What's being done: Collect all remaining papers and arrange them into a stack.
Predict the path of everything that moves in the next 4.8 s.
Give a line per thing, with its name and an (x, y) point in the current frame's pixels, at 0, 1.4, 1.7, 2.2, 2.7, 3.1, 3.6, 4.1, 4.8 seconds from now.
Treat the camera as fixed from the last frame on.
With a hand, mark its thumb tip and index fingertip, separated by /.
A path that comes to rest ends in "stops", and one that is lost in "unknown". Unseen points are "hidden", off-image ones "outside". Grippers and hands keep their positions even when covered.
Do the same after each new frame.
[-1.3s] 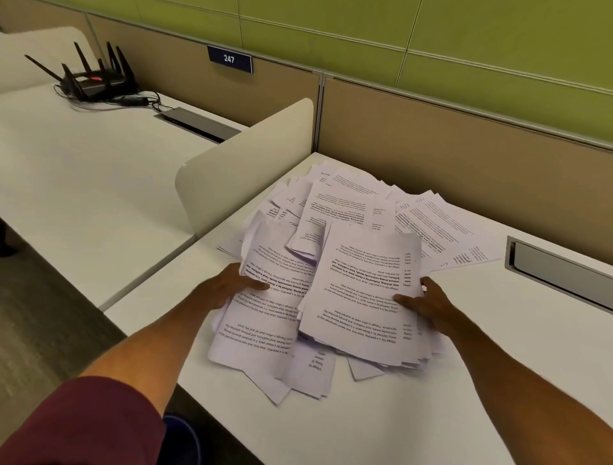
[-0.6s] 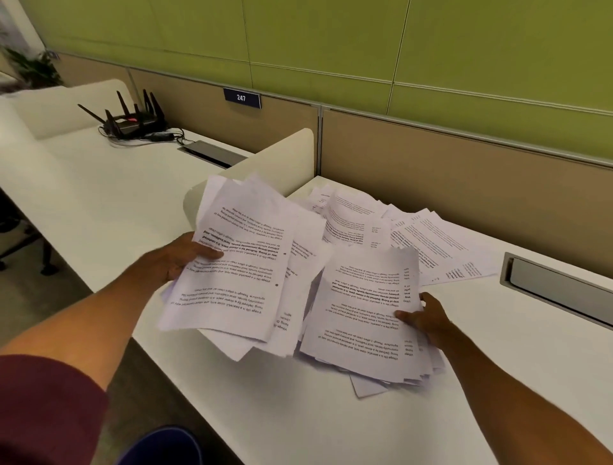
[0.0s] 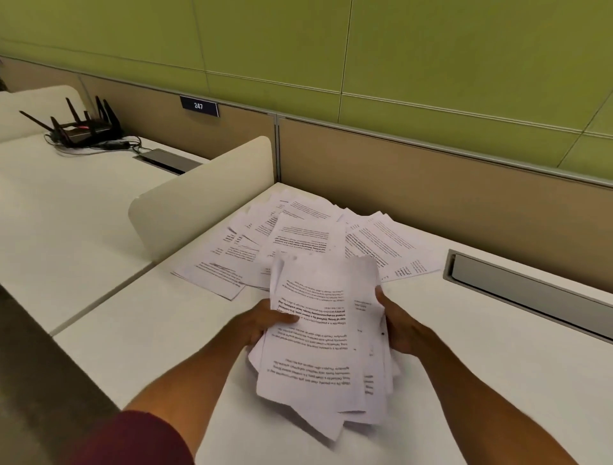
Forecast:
thick stack of printed papers: (330, 337) (335, 329) (336, 331) (333, 325) (345, 326) (354, 331) (356, 335) (357, 348) (353, 361)
large bunch of printed sheets: (278, 235) (245, 223) (242, 223) (248, 215) (259, 209) (256, 184) (280, 196) (320, 233) (366, 239)
left hand: (300, 327)/(298, 315) (243, 253)/(210, 244) (244, 251)/(215, 242) (273, 264)/(267, 248) (259, 255)/(260, 242) (243, 232)/(240, 220) (257, 240)/(257, 225) (293, 277)/(296, 260) (333, 280)/(335, 258)
right hand: (371, 293)/(358, 299) (353, 317)/(360, 309) (354, 317)/(361, 310) (351, 316)/(359, 308) (363, 320)/(369, 311) (375, 324)/(381, 318) (379, 327)/(385, 321) (383, 327)/(384, 319) (391, 321)/(391, 323)

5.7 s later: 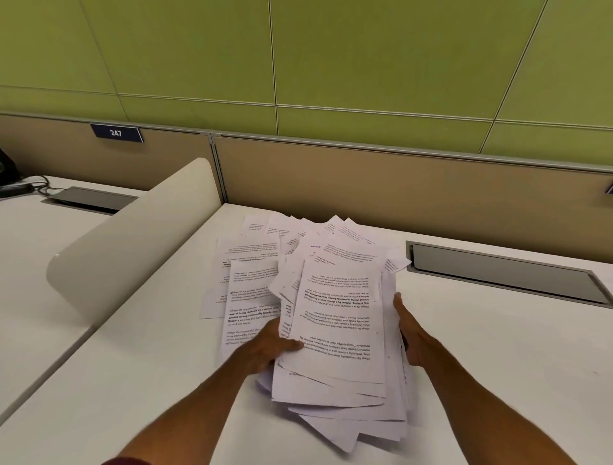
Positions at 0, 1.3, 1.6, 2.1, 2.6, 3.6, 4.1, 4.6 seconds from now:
thick stack of printed papers: (340, 345) (346, 328) (349, 320) (368, 318) (384, 290) (401, 262) (401, 266) (412, 250)
left hand: (306, 350)/(304, 326) (294, 318)/(286, 300) (297, 311)/(281, 288) (308, 289)/(321, 302) (345, 294)/(340, 273) (338, 221)/(340, 225) (375, 260)/(348, 241) (386, 251)/(354, 226)
right hand: (393, 291)/(383, 307) (363, 331)/(364, 323) (370, 335)/(373, 320) (399, 331)/(394, 319) (411, 307)/(412, 291) (434, 263)/(438, 251) (428, 270)/(432, 258) (433, 263)/(444, 248)

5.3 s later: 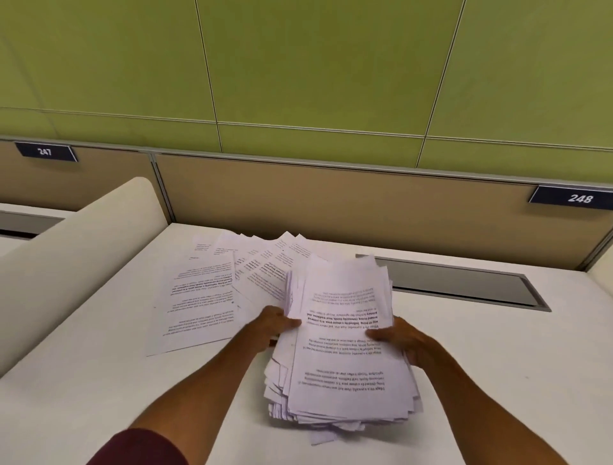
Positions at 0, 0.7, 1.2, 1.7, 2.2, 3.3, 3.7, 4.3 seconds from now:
thick stack of printed papers: (340, 340) (328, 351) (313, 346) (317, 345) (322, 348) (328, 356) (352, 374) (324, 373)
few loose printed sheets: (199, 297) (210, 298) (239, 299) (247, 297) (252, 297) (188, 225) (289, 352) (306, 380)
left hand: (297, 325)/(288, 321) (211, 312)/(172, 297) (219, 292)/(188, 279) (227, 280)/(210, 274) (226, 284)/(223, 280) (155, 260)/(157, 250) (252, 351)/(255, 342) (287, 348)/(255, 341)
right hand: (365, 341)/(362, 329) (351, 349)/(353, 340) (326, 339)/(337, 332) (328, 340)/(340, 334) (336, 345)/(347, 338) (346, 349)/(355, 339) (387, 311)/(368, 321) (358, 342)/(360, 330)

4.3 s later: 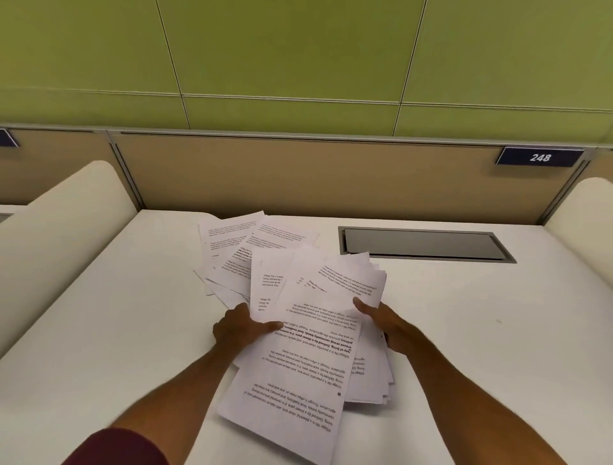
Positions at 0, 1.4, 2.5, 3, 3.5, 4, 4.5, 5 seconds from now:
thick stack of printed papers: (321, 340) (338, 320) (345, 327) (345, 325) (339, 317) (339, 313) (344, 232) (360, 236)
fanned printed sheets: (244, 251) (257, 251) (292, 251) (324, 301) hidden hidden hidden hidden
left hand: (283, 321)/(249, 318) (249, 273)/(226, 262) (259, 281)/(258, 260) (289, 314)/(266, 295) (318, 310)/(290, 283) (311, 309)/(287, 290) (312, 235)/(304, 224) (338, 218)/(320, 209)
right hand: (351, 307)/(351, 297) (360, 317)/(369, 302) (363, 315)/(371, 301) (394, 275)/(376, 284) (368, 292)/(373, 289) (366, 313)/(367, 292) (377, 247)/(383, 228) (400, 225)/(414, 214)

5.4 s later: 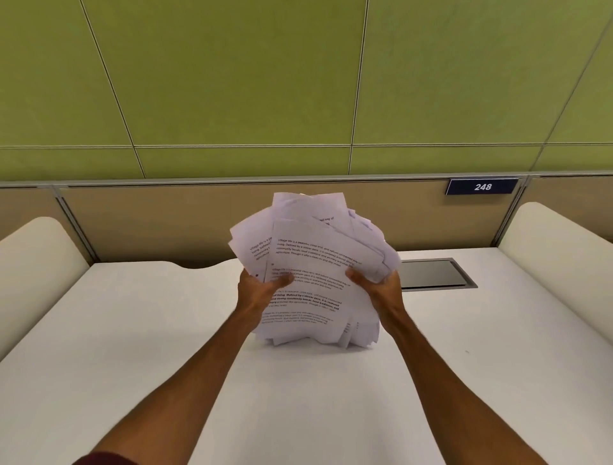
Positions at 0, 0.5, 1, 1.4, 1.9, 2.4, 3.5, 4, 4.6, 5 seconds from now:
thick stack of printed papers: (314, 275) (314, 276) (316, 280) (317, 281) (316, 281) (318, 290) (316, 295) (319, 280) (317, 285) (318, 288)
left hand: (293, 277)/(273, 260) (242, 228)/(262, 229) (248, 216)/(273, 224) (292, 272)/(280, 253) (293, 277)/(288, 260) (288, 287)/(287, 263) (293, 279)/(290, 260) (292, 257)/(284, 256) (293, 260)/(281, 269) (325, 235)/(314, 183)
right hand: (346, 271)/(365, 254) (368, 247)/(366, 241) (395, 227)/(375, 248) (387, 238)/(365, 249) (356, 220)/(393, 197) (275, 244)/(293, 210) (410, 230)/(375, 230) (346, 262)/(358, 248) (341, 285)/(350, 275) (342, 286)/(348, 275)

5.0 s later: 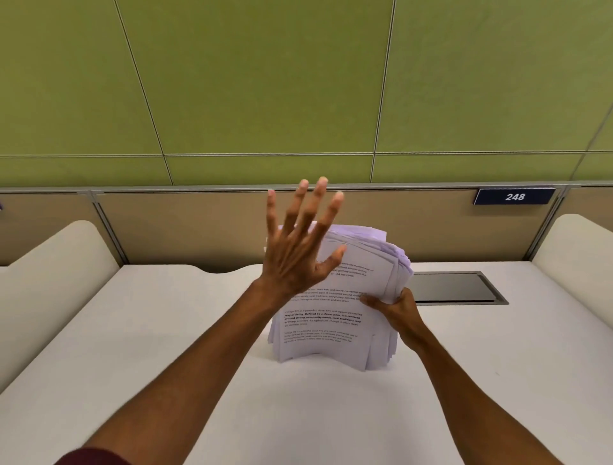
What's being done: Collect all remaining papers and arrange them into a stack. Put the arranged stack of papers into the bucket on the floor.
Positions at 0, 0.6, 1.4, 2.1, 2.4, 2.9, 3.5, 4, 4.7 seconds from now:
thick stack of printed papers: (337, 299) (334, 298) (338, 336) (334, 373) (324, 369) (226, 409) outside hidden outside
left hand: (345, 246)/(335, 193) (303, 257)/(264, 212) (305, 331)/(299, 321) (297, 384)/(296, 364) (286, 381)/(283, 361) (151, 413)/(178, 403) outside unknown
right hand: (362, 298)/(369, 287) (365, 300)/(364, 293) (367, 313)/(369, 318) (363, 371)/(364, 341) (361, 364)/(361, 331) (265, 404)/(265, 352) outside unknown

